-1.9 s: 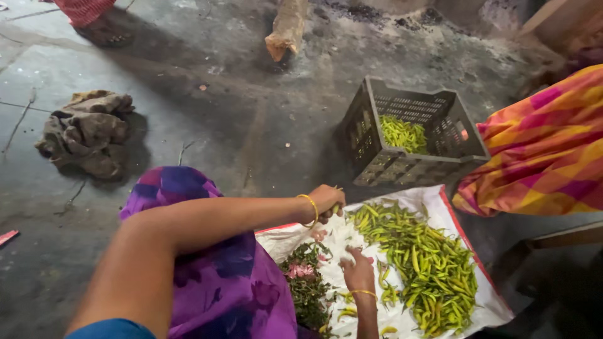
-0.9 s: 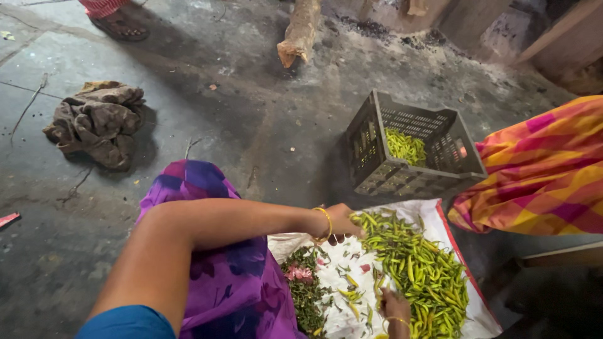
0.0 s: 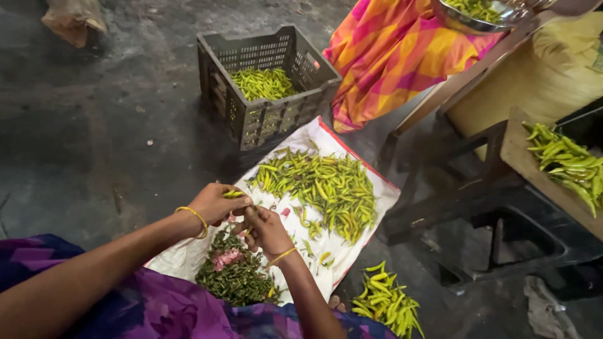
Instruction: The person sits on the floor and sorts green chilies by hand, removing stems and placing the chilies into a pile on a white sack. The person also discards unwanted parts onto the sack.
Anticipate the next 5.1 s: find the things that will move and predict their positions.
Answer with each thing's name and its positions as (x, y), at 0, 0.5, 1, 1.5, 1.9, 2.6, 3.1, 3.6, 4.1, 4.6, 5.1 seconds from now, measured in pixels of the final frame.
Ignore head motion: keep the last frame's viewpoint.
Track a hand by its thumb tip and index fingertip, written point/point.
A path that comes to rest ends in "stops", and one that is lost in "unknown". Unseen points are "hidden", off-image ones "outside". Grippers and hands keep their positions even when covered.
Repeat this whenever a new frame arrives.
handful of green chilies: (232, 195) (238, 197) (242, 203) (238, 191) (238, 188) (229, 192) (241, 203) (244, 204) (250, 217) (249, 215) (246, 207)
left hand: (250, 199)/(249, 204) (255, 197)/(243, 212) (255, 213)/(249, 217) (253, 200)/(253, 195) (252, 191)/(255, 197) (242, 180)/(243, 190) (256, 198)/(255, 212) (260, 198)/(256, 211) (264, 229)/(248, 238) (266, 218)/(254, 232) (266, 226)/(259, 221)
right hand: (248, 209)/(236, 214) (254, 208)/(251, 199) (264, 205)/(262, 208) (253, 207)/(248, 207) (252, 207)/(248, 215) (257, 222)/(244, 217) (260, 212)/(256, 205) (261, 208)/(264, 208) (275, 218)/(270, 215) (288, 254)/(290, 233) (292, 247)/(294, 236)

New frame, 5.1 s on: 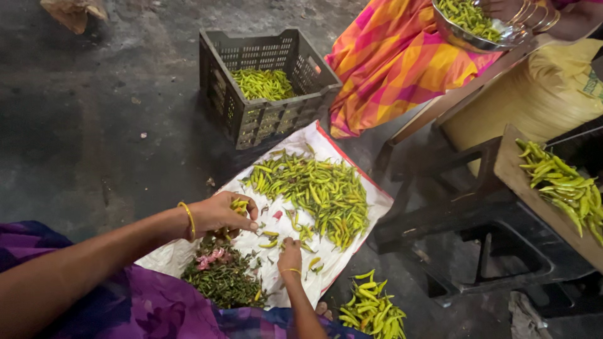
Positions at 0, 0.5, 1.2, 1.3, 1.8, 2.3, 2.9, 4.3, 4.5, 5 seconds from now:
handful of green chilies: (238, 207) (226, 193) (232, 194) (231, 192) (236, 199) (231, 190) (236, 198) (232, 182) stops
left hand: (257, 227)/(251, 222) (246, 201)/(246, 206) (248, 201)/(246, 204) (250, 197)/(246, 206) (254, 203)/(254, 212) (251, 197)/(245, 201) (254, 206)/(253, 207) (254, 193)/(243, 193) (256, 195)/(250, 192) (255, 193)/(245, 194)
right hand: (281, 251)/(285, 239) (301, 222)/(301, 222) (250, 207)/(245, 215) (253, 211)/(247, 210) (256, 219)/(254, 220) (281, 194)/(269, 192) (259, 201)/(254, 203) (263, 260)/(263, 252) (269, 256)/(271, 249) (274, 252)/(280, 244)

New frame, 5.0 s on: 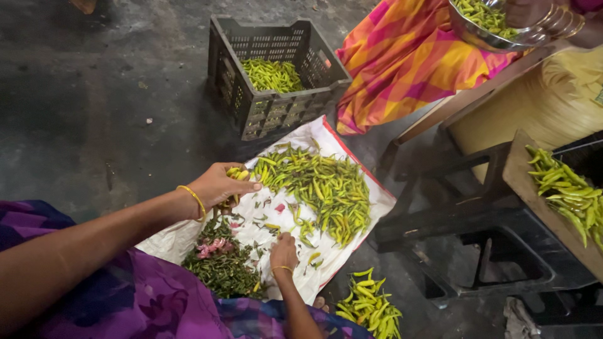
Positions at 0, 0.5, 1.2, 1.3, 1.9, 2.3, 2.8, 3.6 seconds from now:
handful of green chilies: (237, 175) (241, 172) (247, 171) (243, 166) (250, 188) (252, 188) (244, 181) (282, 78)
left hand: (260, 185)/(250, 186) (256, 181)/(254, 183) (258, 180)/(255, 179) (257, 175)/(253, 178) (256, 207)/(248, 204) (260, 207)/(252, 205) (259, 194)/(246, 200) (287, 44)/(279, 58)
right hand: (274, 244)/(280, 237) (289, 228)/(289, 223) (260, 195)/(261, 202) (267, 191)/(264, 196) (256, 195)/(258, 189) (268, 190)/(266, 190) (283, 229)/(295, 208) (297, 251)/(294, 235)

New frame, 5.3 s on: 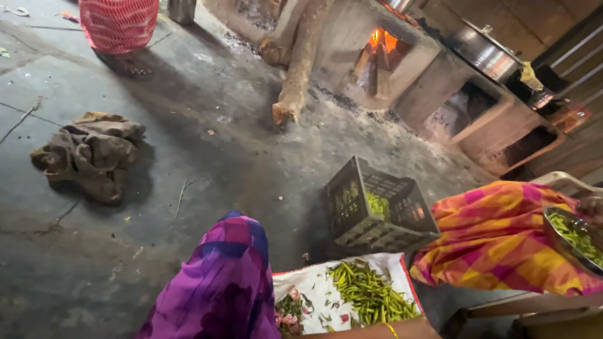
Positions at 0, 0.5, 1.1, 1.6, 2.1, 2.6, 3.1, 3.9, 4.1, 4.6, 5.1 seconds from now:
left hand: outside (411, 325)/(410, 321) (354, 305)/(353, 300) outside outside outside outside (342, 313)/(341, 309) (323, 329)/(328, 329) outside outside

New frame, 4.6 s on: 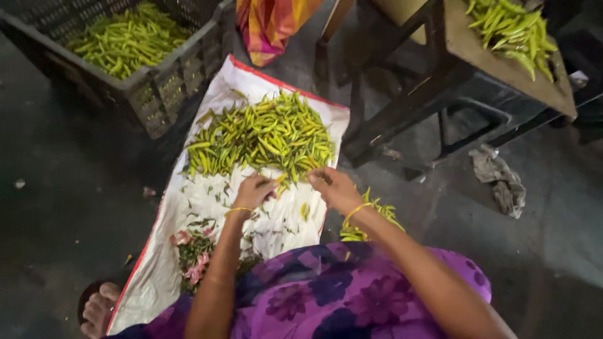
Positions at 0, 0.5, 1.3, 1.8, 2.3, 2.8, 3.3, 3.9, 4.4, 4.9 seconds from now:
small bunch of green chilies: (329, 186) (320, 174) hidden hidden hidden hidden hidden hidden hidden hidden
left hand: (279, 182)/(277, 187) (312, 184)/(312, 188) (262, 167)/(268, 156) (260, 203)/(260, 203) (294, 169)/(297, 168) (310, 176)/(307, 177) (292, 174)/(293, 171) (243, 175)/(239, 167) (260, 176)/(255, 176) (254, 177)/(253, 178)
right hand: (310, 179)/(309, 178) (325, 157)/(316, 173) (315, 164)/(317, 177) (317, 182)/(307, 184) (311, 183)/(320, 180) (309, 186)/(315, 182) (316, 164)/(319, 180) (298, 203)/(316, 205) (299, 197)/(310, 201) (282, 192)/(298, 194)

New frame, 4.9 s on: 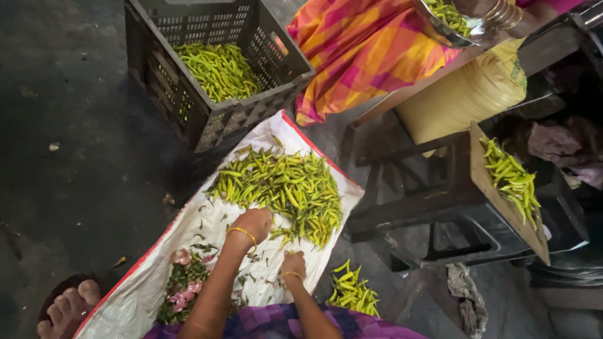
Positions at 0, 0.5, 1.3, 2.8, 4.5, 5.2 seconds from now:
left hand: (268, 220)/(265, 220) (312, 220)/(321, 218) (346, 230)/(344, 233) (347, 224)/(348, 238) (239, 187)/(240, 187) (259, 212)/(257, 213)
right hand: (284, 243)/(297, 250) (308, 206)/(312, 209) (354, 223)/(354, 222) (362, 232)/(357, 219) unknown

